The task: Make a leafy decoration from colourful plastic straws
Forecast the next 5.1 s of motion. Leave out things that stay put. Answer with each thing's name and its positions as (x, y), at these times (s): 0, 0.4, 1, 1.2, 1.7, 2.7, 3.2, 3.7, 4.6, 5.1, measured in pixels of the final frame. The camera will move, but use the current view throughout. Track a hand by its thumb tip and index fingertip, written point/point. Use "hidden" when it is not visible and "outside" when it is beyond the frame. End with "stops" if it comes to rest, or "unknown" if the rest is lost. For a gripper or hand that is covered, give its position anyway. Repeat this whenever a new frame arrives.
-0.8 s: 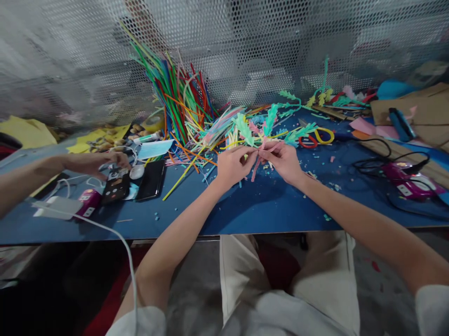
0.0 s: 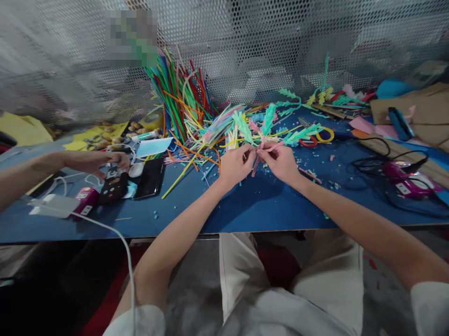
left hand: (254, 152)/(253, 158) (255, 153)/(254, 159) (259, 149)/(258, 150) (259, 150)/(258, 152) (261, 152)/(259, 157) (258, 149)/(254, 152) (260, 146)/(257, 159) (256, 144)/(256, 160) (263, 149)/(262, 151) (263, 148)/(258, 151)
right hand: (255, 152)/(256, 153) (258, 152)/(258, 154) (257, 153)/(261, 155) (255, 153)/(262, 159) (261, 151)/(263, 160) (259, 150)/(259, 154) (261, 151)/(264, 152) (260, 150)/(261, 149) (265, 141)/(265, 148) (266, 142)/(270, 152)

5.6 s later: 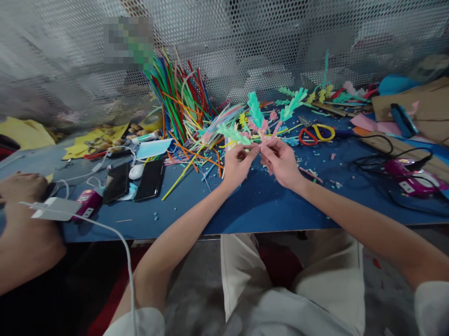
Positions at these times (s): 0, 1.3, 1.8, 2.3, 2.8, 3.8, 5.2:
pink straw branch with green leaves: (262, 134) (262, 136) (264, 137) (269, 136) (264, 137) (270, 132) (258, 147)
left hand: (261, 147)/(257, 151) (261, 145)/(258, 160) (265, 146)/(261, 161) (268, 157)/(268, 150) (256, 148)/(253, 148) (261, 153)/(258, 159) unknown
right hand: (261, 146)/(268, 152) (262, 148)/(263, 150) (265, 144)/(265, 150) (268, 141)/(268, 149) (261, 147)/(264, 155) (268, 140)/(269, 150) (255, 160)/(260, 167)

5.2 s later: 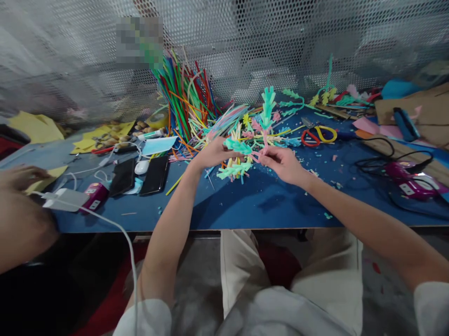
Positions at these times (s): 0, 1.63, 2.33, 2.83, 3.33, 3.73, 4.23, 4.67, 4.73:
pink straw branch with green leaves: (262, 145) (262, 143) (272, 133) (264, 140) (271, 132) (268, 134) (264, 136) (265, 136) (267, 134)
right hand: (258, 157)/(263, 165) (261, 157)/(263, 164) (269, 139)/(274, 146) (262, 155)/(265, 160) (272, 144)/(274, 151) (267, 142)/(268, 151) (265, 147)/(265, 148) stops

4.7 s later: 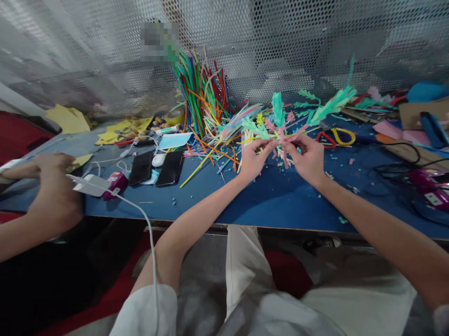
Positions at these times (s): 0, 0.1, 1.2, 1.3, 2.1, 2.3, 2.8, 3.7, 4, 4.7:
left hand: (278, 141)/(276, 145) (278, 141)/(277, 145) (281, 147)/(281, 141) (281, 148)/(282, 141) (280, 153)/(276, 151) (282, 158)/(277, 153) (280, 147)/(272, 155) (283, 155)/(278, 147) (281, 147)/(270, 146) (279, 144)/(275, 148)
right hand: (283, 142)/(283, 144) (283, 142)/(283, 145) (285, 141)/(283, 146) (285, 142)/(285, 146) (281, 150)/(282, 151) (283, 150)/(284, 153) (284, 152)/(284, 152) (285, 148)/(285, 148) (283, 145)/(284, 148) (281, 144)/(281, 147)

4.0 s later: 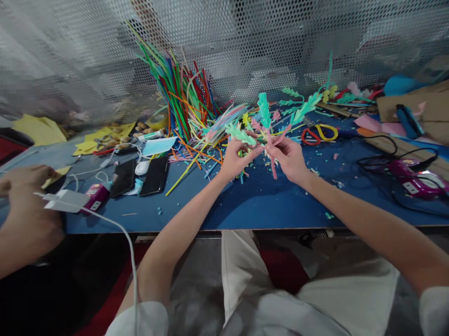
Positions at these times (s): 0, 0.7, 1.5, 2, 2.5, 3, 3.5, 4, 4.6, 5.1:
pink straw branch with green leaves: (268, 135) (270, 136) (269, 136) (266, 138) (269, 145) (271, 136) (276, 133) (274, 134) (267, 136) (267, 142)
right hand: (266, 147)/(268, 149) (264, 145)/(265, 148) (265, 148)/(263, 152) (262, 152)/(262, 156) (263, 154)/(264, 158) (265, 148)/(264, 151) (270, 140)/(271, 143) (268, 146)/(268, 148) (264, 149)/(264, 153) (261, 156)/(263, 156)

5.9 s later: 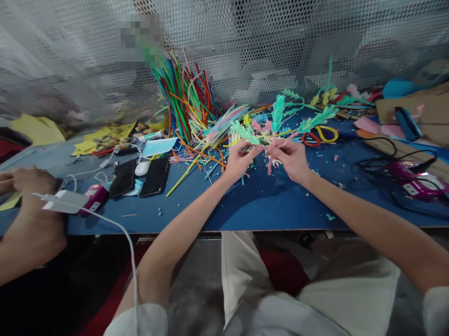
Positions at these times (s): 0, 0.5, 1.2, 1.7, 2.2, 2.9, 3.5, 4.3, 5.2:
pink straw branch with green leaves: (274, 135) (278, 134) (267, 142) (264, 144) (269, 155) (267, 145) (268, 143) (274, 136) (270, 140)
left hand: (264, 146)/(259, 151) (259, 146)/(260, 142) (265, 153)/(264, 152) (264, 158)/(260, 157) (262, 152)/(253, 156) (257, 157)/(255, 154) (262, 150)/(257, 154) (263, 151)/(261, 152) (259, 148)/(258, 144)

